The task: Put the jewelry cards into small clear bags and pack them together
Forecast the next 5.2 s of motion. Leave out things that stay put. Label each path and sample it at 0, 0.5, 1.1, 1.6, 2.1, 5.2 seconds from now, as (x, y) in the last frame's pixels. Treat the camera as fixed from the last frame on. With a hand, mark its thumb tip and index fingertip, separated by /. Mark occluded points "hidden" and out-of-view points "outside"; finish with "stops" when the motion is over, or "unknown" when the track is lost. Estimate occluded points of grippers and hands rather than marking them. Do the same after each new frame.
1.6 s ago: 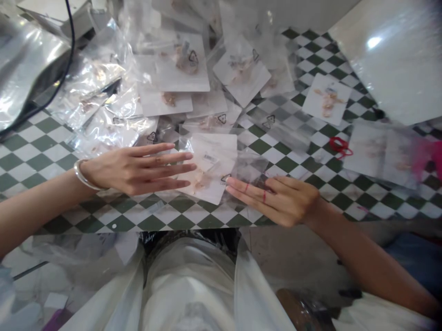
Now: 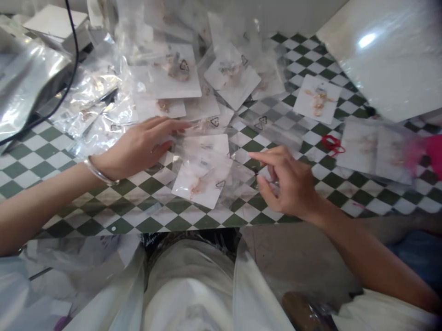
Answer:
jewelry card in clear bag: (203, 178) (205, 177) (215, 167) (208, 174) (337, 26) hidden
left hand: (173, 142)/(196, 127) (184, 140)/(193, 143) (180, 118)/(214, 136) (206, 154)/(208, 152) (185, 160)/(192, 148) unknown
right hand: (257, 173)/(249, 156) (243, 161)/(227, 156) (256, 139)/(233, 134) (245, 136)/(238, 127) (404, 7)/(377, 33) unknown

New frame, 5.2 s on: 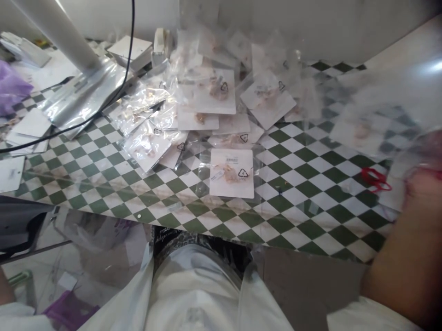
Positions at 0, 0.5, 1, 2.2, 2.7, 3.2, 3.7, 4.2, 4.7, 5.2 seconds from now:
clear bag with recycling mark: hidden hidden (275, 199) (235, 189) (307, 232) (242, 201) (241, 197) (233, 192) (227, 186) (231, 186)
white card with gold jewelry: (360, 131) (360, 131) (360, 131) (360, 131) (360, 131) (360, 131) (360, 131) (359, 131) (359, 135) (325, 138)

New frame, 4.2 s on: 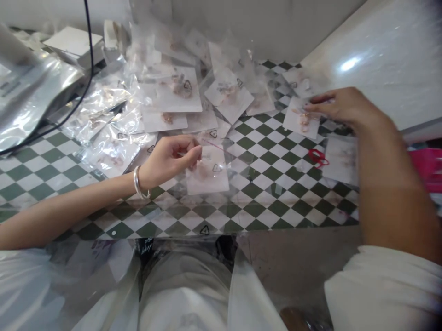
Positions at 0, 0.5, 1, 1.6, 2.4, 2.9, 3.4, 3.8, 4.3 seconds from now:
clear bag with recycling mark: (206, 188) (202, 183) (206, 181) (199, 185) (196, 179) (193, 181) (183, 174) stops
white card with gold jewelry: (303, 118) (303, 122) (279, 126) (232, 135) (220, 147) (213, 165) (187, 158) (190, 147) (189, 152)
left hand: (203, 147)/(191, 167) (192, 159)/(196, 150) (193, 158)/(207, 142) (207, 159)/(211, 129) (211, 159)/(217, 110) (207, 144)/(219, 117) (196, 123)/(200, 122) (185, 111)/(192, 113) (185, 114)/(192, 121)

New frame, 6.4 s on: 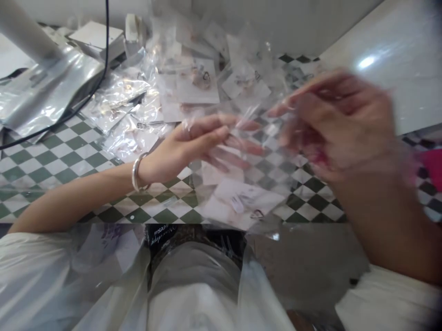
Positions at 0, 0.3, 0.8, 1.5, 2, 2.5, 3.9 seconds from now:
clear bag with recycling mark: (245, 175) (219, 158) (216, 162) (215, 164) (218, 163) (220, 163) (229, 139)
white card with gold jewelry: (242, 204) (214, 179) (215, 179) (214, 180) (216, 181) (216, 178) (224, 166)
left hand: (230, 128)/(266, 126) (213, 110)/(220, 95) (191, 80)/(213, 95) (211, 112)/(222, 104) (216, 114)/(232, 107) (208, 103)/(222, 100) (221, 148)/(233, 121)
right hand: (302, 97)/(273, 102) (269, 97)/(261, 91) (194, 99)/(194, 90) (204, 79)/(211, 89) (230, 69)/(232, 81) unknown

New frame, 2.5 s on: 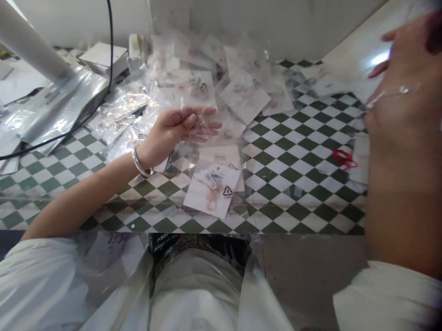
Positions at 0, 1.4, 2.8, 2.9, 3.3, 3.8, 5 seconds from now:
clear bag with recycling mark: (215, 173) (221, 152) (209, 169) (210, 179) (212, 184) stops
white card with gold jewelry: (212, 188) (216, 179) (206, 187) (205, 188) (207, 187) stops
left hand: (202, 116)/(216, 113) (212, 162)/(224, 135) (192, 120)/(203, 114) (186, 142)/(204, 142) (177, 195)/(201, 204) (178, 197)/(204, 204) (182, 164)/(191, 149)

